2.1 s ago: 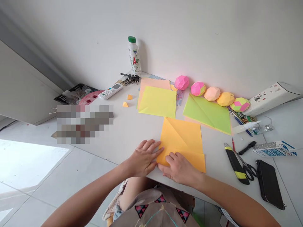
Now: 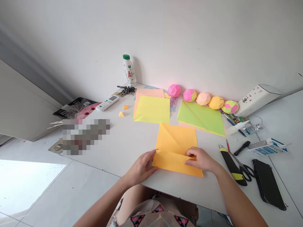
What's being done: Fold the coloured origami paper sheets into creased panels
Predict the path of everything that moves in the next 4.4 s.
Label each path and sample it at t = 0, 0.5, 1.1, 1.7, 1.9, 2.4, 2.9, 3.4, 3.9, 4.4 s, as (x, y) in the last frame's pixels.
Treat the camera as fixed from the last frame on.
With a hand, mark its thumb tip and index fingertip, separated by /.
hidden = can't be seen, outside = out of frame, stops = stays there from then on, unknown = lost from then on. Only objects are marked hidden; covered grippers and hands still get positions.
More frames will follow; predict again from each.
left hand: (156, 165)/(158, 150) (153, 158)/(155, 146) (154, 158)/(160, 154) (153, 158)/(159, 155) (154, 158)/(159, 155) (154, 156)/(160, 153) (154, 155)/(159, 153) (172, 192)/(170, 169) (170, 196)/(169, 171) (171, 197)/(166, 169)
right hand: (184, 162)/(190, 160) (187, 154)/(192, 156) (176, 151)/(175, 151) (201, 170)/(202, 162) (197, 166)/(196, 166) (196, 172)/(195, 173) (168, 153)/(170, 152) (169, 150)/(171, 154) stops

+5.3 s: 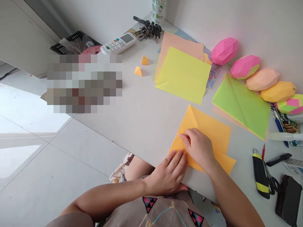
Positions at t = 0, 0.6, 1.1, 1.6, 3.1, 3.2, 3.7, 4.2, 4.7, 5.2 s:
orange origami paper sheet: (201, 140) (201, 140) (201, 140) (201, 141) (205, 142) (206, 142) (206, 142) (207, 145) (206, 144) (210, 148)
left hand: (189, 192)/(187, 161) (189, 193)/(187, 160) (189, 190)/(187, 161) (188, 191)/(186, 162) (173, 157)/(169, 160) (175, 153)/(169, 156) (175, 153)/(173, 148) (174, 153)/(175, 147) (173, 152)/(173, 149) (180, 155)/(173, 155)
right hand: (182, 133)/(188, 141) (182, 132)/(188, 142) (181, 133)/(188, 141) (181, 133)/(187, 141) (181, 134)/(186, 141) (181, 134)/(186, 141) (181, 134)/(186, 140) (181, 145)/(180, 135) (182, 152)/(182, 139) (218, 172)/(230, 166)

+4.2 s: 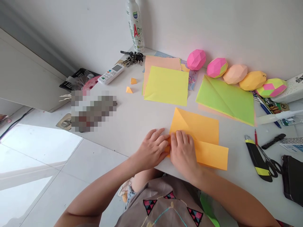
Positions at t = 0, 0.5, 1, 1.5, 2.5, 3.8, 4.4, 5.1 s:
left hand: (168, 151)/(169, 146) (167, 150)/(167, 148) (174, 152)/(168, 153) (180, 154)/(176, 149) (200, 162)/(197, 164) (202, 161)/(215, 157) (206, 169)/(211, 157) (206, 172)/(211, 158)
right hand: (174, 143)/(172, 134) (176, 149)/(175, 138) (207, 159)/(214, 151) (222, 165)/(220, 160) (219, 168)/(214, 156) (220, 167)/(215, 155) (231, 172)/(226, 167) (220, 170)/(219, 172)

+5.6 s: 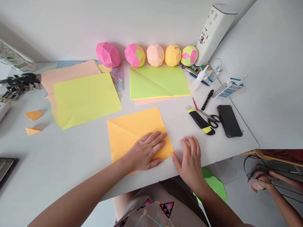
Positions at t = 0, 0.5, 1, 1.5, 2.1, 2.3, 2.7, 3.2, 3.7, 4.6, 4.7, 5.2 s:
left hand: (163, 161)/(165, 143) (164, 160)/(164, 143) (122, 173)/(126, 153) (119, 172)/(125, 153) (116, 173)/(124, 151) (116, 173)/(124, 152) (110, 174)/(126, 151) (110, 175)/(126, 151) (112, 174)/(125, 150) (118, 172)/(126, 150) stops
right hand: (174, 153)/(181, 140) (173, 151)/(170, 138) (170, 149)/(161, 142) (134, 173)/(121, 175) (161, 162)/(155, 162) (174, 157)/(167, 157) (179, 156)/(173, 156) (128, 185)/(120, 177) (131, 176)/(122, 176) (158, 158)/(149, 162) (163, 156)/(154, 159) (185, 147)/(174, 151)

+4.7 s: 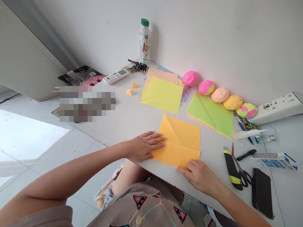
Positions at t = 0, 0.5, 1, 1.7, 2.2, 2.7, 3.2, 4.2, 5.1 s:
orange origami paper sheet: (178, 143) (178, 144) (176, 140) (176, 140) (176, 140) (176, 145) (181, 152) (183, 148) (181, 147)
left hand: (153, 155)/(165, 145) (154, 156)/(165, 146) (154, 153)/(164, 138) (156, 160)/(162, 135) (155, 154)/(162, 136) (155, 162)/(163, 136) (156, 157)/(159, 133) (160, 135)/(160, 121) (152, 130)/(153, 127)
right hand: (188, 171)/(178, 168) (210, 180)/(196, 175) (197, 161)/(196, 150) (186, 157)/(190, 146) (186, 158)/(189, 143) (184, 164)/(189, 154) (189, 165)/(188, 163) (192, 158)/(188, 158) (190, 155)/(187, 156)

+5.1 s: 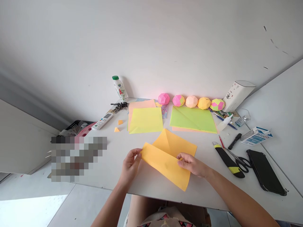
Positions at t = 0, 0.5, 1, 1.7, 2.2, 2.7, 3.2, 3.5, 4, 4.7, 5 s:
orange origami paper sheet: (169, 158) (170, 162) (157, 168) (164, 158) (165, 158) (165, 157) (166, 158) (168, 161) (171, 165) (170, 164) (167, 161)
left hand: (140, 152)/(141, 150) (171, 189)/(161, 166) (128, 164)/(130, 155) (151, 128)/(153, 129) (158, 152)/(161, 153) (159, 152)/(165, 147) (146, 152)/(159, 140) (150, 150)/(160, 141) (149, 144)/(158, 140) (140, 136)/(157, 137) (152, 135)/(159, 140)
right hand: (177, 161)/(178, 164) (176, 173)/(163, 166) (193, 151)/(181, 147) (182, 171)/(173, 161) (185, 174)/(175, 160) unknown

